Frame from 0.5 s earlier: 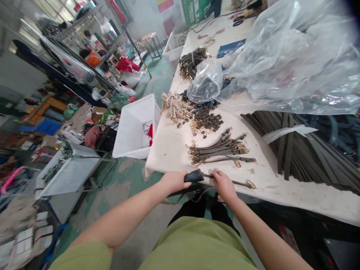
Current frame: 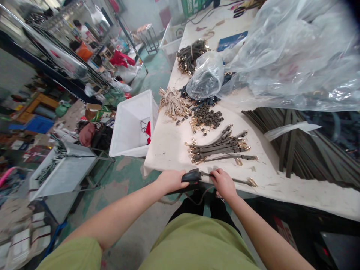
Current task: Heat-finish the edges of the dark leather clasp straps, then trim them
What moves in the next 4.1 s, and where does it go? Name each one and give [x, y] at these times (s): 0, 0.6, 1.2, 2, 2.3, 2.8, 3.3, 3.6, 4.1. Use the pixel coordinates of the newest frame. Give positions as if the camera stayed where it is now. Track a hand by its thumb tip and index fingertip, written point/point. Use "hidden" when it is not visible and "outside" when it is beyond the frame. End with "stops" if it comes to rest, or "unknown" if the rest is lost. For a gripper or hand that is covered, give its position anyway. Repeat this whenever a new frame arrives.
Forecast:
black heat blower nozzle with hose: [191, 177] [191, 174] [193, 174] [181, 177] [178, 178] [177, 176] [197, 185] [283, 237] outside
dark leather clasp strap: [228, 178] [228, 178] [229, 178] [225, 178] [226, 179] [224, 179] [221, 163] [225, 160] [225, 160]
left hand: [191, 183]/[185, 177] [189, 181]/[184, 175] [189, 181]/[185, 175] [176, 185]/[176, 176] [172, 185]/[173, 176] [172, 184]/[173, 175] [193, 193]/[192, 181] [277, 255]/[273, 224] outside
right hand: [212, 176]/[211, 175] [212, 175]/[211, 174] [212, 175]/[210, 173] [211, 175]/[209, 173] [210, 174]/[211, 174] [213, 180]/[211, 174] [228, 176]/[225, 165] outside/[292, 254] outside

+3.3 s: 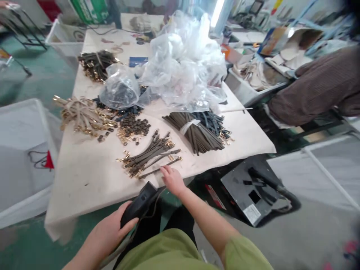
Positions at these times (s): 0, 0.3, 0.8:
black heat blower nozzle with hose: [139, 205] [207, 201] [287, 206]
left hand: [135, 218]/[133, 203] [208, 217]/[201, 196] [289, 212]/[280, 200]
right hand: [166, 177]/[161, 169] [222, 217]/[216, 209] outside/[292, 265]

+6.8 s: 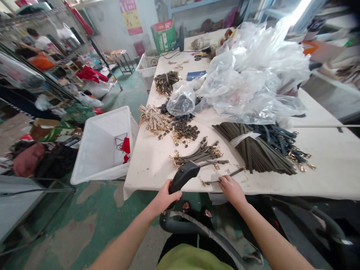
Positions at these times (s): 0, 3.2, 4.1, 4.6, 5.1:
black heat blower nozzle with hose: [183, 175] hidden [176, 203] [201, 196] [205, 191]

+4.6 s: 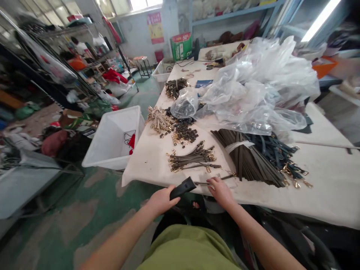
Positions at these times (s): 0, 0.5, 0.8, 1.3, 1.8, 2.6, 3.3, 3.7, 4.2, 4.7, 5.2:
black heat blower nozzle with hose: [182, 188] [187, 185] [187, 183] [183, 184] [181, 181] [180, 177] [193, 167] [186, 169] [194, 169] [191, 173] [191, 172]
dark leather clasp strap: [215, 181] [208, 175] [208, 176] [206, 177] [215, 180] stops
dark leather clasp strap: hidden [197, 164] [197, 164] [197, 164] [197, 164] [213, 170] [214, 171] [212, 171] [217, 174] stops
left hand: [178, 200]/[176, 191] [186, 194]/[183, 187] [185, 190]/[180, 183] [180, 192]/[177, 186] [178, 188]/[176, 184] [179, 182]/[175, 179] [197, 171]/[187, 169] [188, 173]/[181, 171] [194, 174]/[185, 171] stops
right hand: [210, 186]/[207, 182] [207, 173]/[206, 171] [228, 171]/[227, 166] [220, 169]/[218, 166] [203, 176]/[201, 176] [200, 170]/[199, 170] [203, 168]/[202, 169] [203, 169]/[203, 169] [204, 172]/[202, 173] stops

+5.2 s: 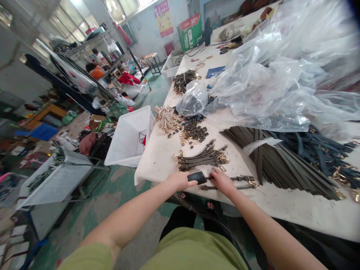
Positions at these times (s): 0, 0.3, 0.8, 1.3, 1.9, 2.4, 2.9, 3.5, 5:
black heat blower nozzle with hose: [196, 178] [180, 183] [173, 181] [175, 183] [185, 175] [200, 168] [189, 168] [177, 180] [194, 174]
dark leather clasp strap: hidden hidden hidden hidden [205, 164] [212, 159] [206, 159] [205, 163] [220, 167]
left hand: [197, 184]/[190, 179] [178, 189]/[174, 186] [170, 188]/[167, 187] [174, 190]/[171, 187] [185, 181]/[179, 179] [202, 171]/[193, 170] [191, 172]/[185, 172] [174, 187]/[171, 186] [197, 179]/[189, 176]
right hand: [213, 179]/[211, 179] [202, 166]/[201, 162] [196, 157]/[193, 155] [195, 160]/[193, 157] [204, 165]/[204, 165] [209, 162]/[209, 163] [209, 162]/[206, 161] [208, 161]/[205, 162] [210, 168]/[211, 168]

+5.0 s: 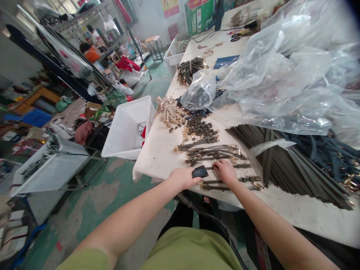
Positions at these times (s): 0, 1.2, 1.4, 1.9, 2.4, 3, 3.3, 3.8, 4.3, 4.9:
black heat blower nozzle with hose: [199, 173] [189, 172] [186, 177] [185, 170] [184, 175] [185, 170] [182, 171] [186, 170] [178, 173] [177, 179]
left hand: [202, 179]/[193, 174] [189, 178]/[181, 177] [185, 183]/[179, 181] [184, 176]/[177, 175] [183, 182]/[177, 180] [184, 176]/[177, 175] [183, 175]/[176, 174] [184, 176]/[177, 174] [178, 178]/[173, 177] [175, 186]/[171, 183]
right hand: [215, 167]/[215, 167] [216, 168]/[215, 169] [203, 158]/[200, 155] [202, 160]/[200, 160] [195, 160]/[189, 155] [201, 165]/[199, 165] [201, 165]/[200, 165] [200, 165]/[199, 165] [201, 165]/[201, 165] [195, 169]/[194, 169]

